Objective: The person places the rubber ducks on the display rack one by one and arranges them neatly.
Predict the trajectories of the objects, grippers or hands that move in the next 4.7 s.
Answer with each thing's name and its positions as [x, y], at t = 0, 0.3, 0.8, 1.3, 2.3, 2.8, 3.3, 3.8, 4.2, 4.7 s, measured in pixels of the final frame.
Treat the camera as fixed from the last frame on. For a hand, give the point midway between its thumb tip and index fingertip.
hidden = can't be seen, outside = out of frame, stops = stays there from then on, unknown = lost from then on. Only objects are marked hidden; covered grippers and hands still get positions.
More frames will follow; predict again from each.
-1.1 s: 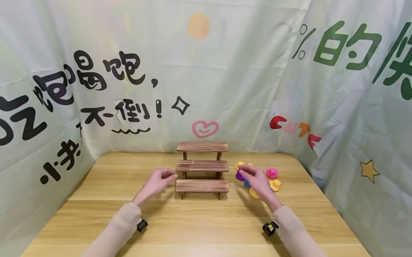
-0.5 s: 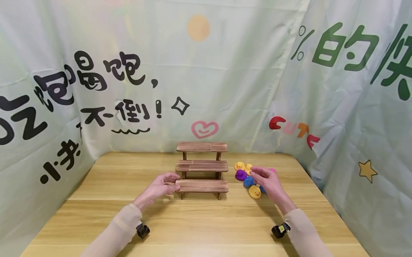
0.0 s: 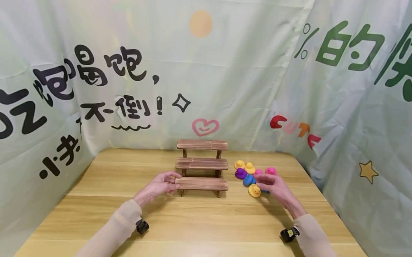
yellow rubber duck: [254, 191] [254, 191] [253, 194] [251, 195] [245, 187] [237, 185] [228, 181] [221, 173] [216, 170] [207, 169]
right hand: [260, 181] [259, 186] [255, 191] [253, 195] [248, 186] [239, 184] [229, 181] [223, 172] [217, 168] [208, 168]

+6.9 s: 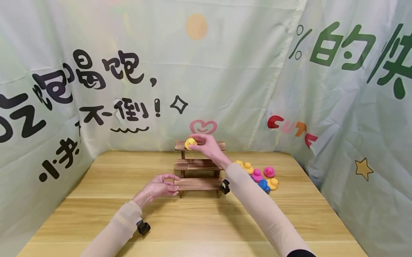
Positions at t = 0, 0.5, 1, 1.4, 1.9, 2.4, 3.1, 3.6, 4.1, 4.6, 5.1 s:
right hand: [191, 142] [188, 140] [188, 141] [189, 141] [188, 141] [191, 140] [203, 142] [215, 145] [226, 152] [237, 159] [247, 163]

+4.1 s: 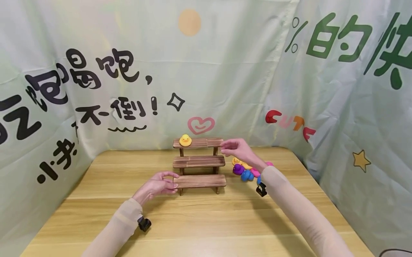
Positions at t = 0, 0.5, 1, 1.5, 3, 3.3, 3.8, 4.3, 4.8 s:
right hand: [224, 149] [235, 155] [245, 158] [252, 161] [264, 177] [263, 179] [262, 182] [261, 184] [260, 177]

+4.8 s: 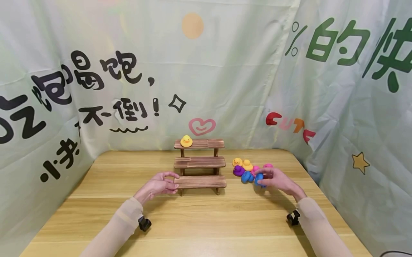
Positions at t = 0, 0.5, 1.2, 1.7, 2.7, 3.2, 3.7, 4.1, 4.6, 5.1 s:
blue rubber duck: [259, 181] [258, 171] [257, 163] [254, 157] [232, 157] [221, 157] [214, 151] [211, 148] [208, 143] [202, 142]
right hand: [260, 179] [260, 170] [258, 162] [254, 155] [231, 159] [223, 157] [216, 152] [213, 149] [210, 142] [204, 142]

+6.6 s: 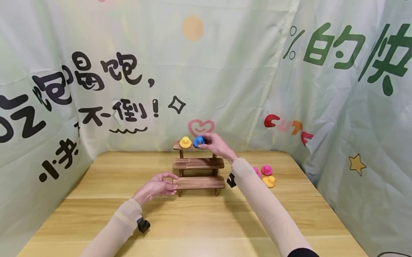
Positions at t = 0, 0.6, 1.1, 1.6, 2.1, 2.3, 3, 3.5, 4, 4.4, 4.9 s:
purple rubber duck: [237, 172] [237, 172] [237, 172] [237, 172] [237, 172] [237, 172] [237, 172] [237, 172] [237, 172] [236, 172] [237, 164]
right hand: [201, 141] [209, 143] [215, 143] [225, 148] [229, 154] [231, 157] [240, 165] [240, 167] [238, 170] [238, 169] [239, 162]

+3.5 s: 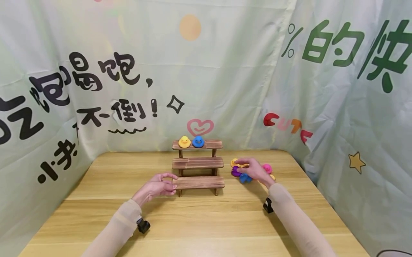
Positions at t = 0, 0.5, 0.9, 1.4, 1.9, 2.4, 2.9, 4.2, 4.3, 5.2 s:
purple rubber duck: [236, 171] [236, 171] [235, 171] [236, 163] [234, 160] [234, 156] [231, 148] [215, 143] [213, 143] [211, 142]
right hand: [240, 166] [238, 169] [237, 169] [239, 161] [237, 157] [235, 152] [234, 144] [219, 140] [218, 139] [213, 139]

